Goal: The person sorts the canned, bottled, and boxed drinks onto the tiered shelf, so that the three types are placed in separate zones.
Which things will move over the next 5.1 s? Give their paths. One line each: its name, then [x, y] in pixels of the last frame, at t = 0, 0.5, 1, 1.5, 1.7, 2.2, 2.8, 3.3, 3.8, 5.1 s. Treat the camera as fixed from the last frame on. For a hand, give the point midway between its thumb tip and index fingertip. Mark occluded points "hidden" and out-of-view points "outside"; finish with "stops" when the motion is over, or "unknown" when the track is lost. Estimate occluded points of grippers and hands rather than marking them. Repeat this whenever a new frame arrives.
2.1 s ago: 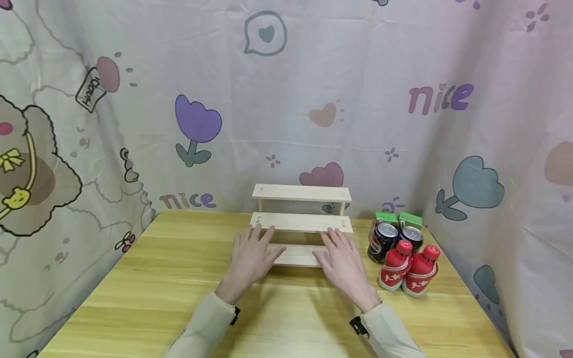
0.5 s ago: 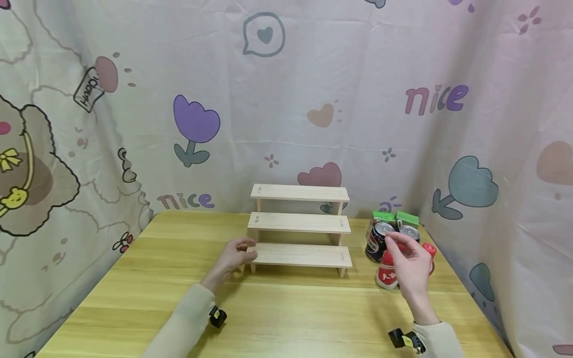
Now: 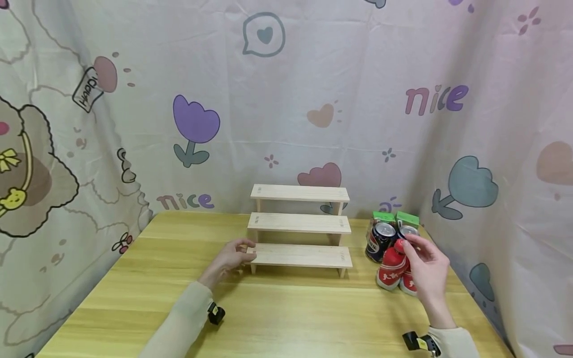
red and white drink bottle: [393, 266] [392, 265] [388, 266] [379, 267] [379, 267] [378, 265] [371, 249] [346, 240] [325, 229] [300, 197]
right hand: [403, 241] [397, 243] [391, 245] [381, 251] [376, 256] [377, 257] [372, 238] [346, 229] [325, 219] [298, 185]

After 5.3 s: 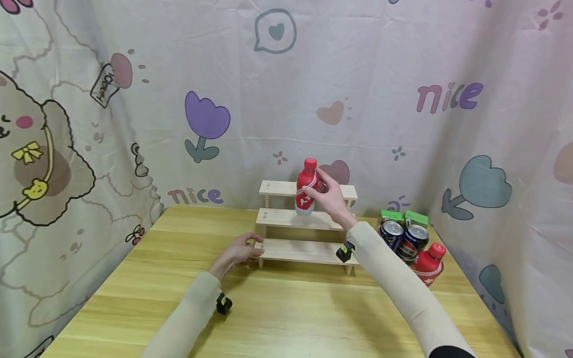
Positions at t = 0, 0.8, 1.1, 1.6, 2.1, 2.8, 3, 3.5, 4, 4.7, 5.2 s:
red and white drink bottle: [306, 188] [296, 170] stops
right hand: [304, 177] [291, 160] [288, 157] [288, 155] [289, 155] [288, 155] [288, 155] [293, 154] [307, 164] [325, 195] [350, 205]

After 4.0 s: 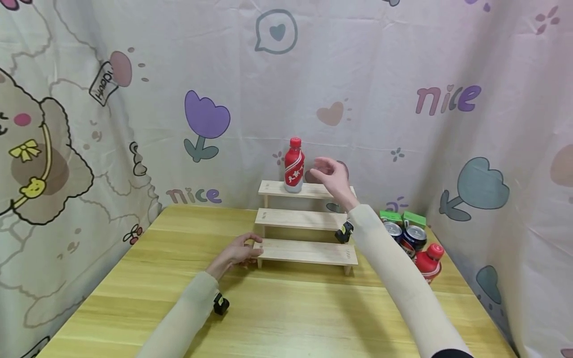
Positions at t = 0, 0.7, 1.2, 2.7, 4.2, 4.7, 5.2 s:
red and white drink bottle: [428, 263] [428, 263] [428, 263] [428, 263] [420, 273] [414, 262] [391, 243]
right hand: [307, 165] [325, 196] [349, 206] [422, 235] [422, 261] [420, 246] [392, 226]

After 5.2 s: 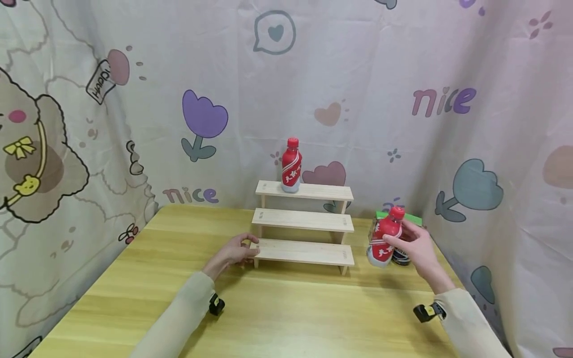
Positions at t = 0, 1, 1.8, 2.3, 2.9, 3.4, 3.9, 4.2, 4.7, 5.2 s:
red and white drink bottle: [386, 238] [357, 220] [346, 208] [338, 194] [329, 178] [322, 172] stops
right hand: [388, 226] [356, 209] [343, 194] [334, 181] [324, 167] [316, 161] stops

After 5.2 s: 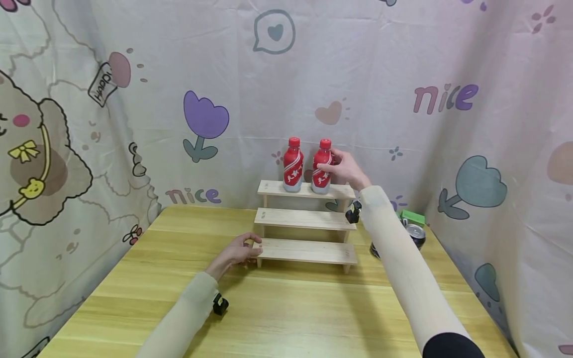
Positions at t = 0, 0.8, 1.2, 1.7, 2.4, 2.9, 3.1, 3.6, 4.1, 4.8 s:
blue Pepsi can: [375, 252] [375, 252] [375, 252] [375, 252] [375, 252] [375, 252] [375, 252] [375, 252] [375, 252] [385, 245]
right hand: [316, 157] [316, 157] [316, 157] [315, 157] [330, 165] [342, 185] [348, 193] [362, 208] [377, 219] [379, 232]

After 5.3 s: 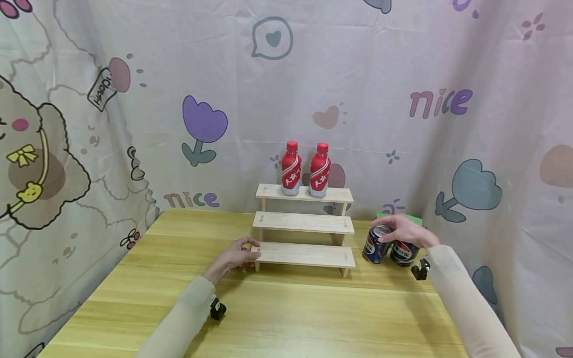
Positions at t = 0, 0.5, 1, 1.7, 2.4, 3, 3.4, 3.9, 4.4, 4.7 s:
blue Pepsi can: [377, 245] [375, 244] [375, 244] [371, 246] [373, 235] [356, 226] [341, 222] [321, 217] [308, 211] [303, 207]
right hand: [372, 234] [368, 234] [371, 234] [368, 236] [371, 223] [353, 215] [336, 211] [317, 205] [303, 200] [297, 197]

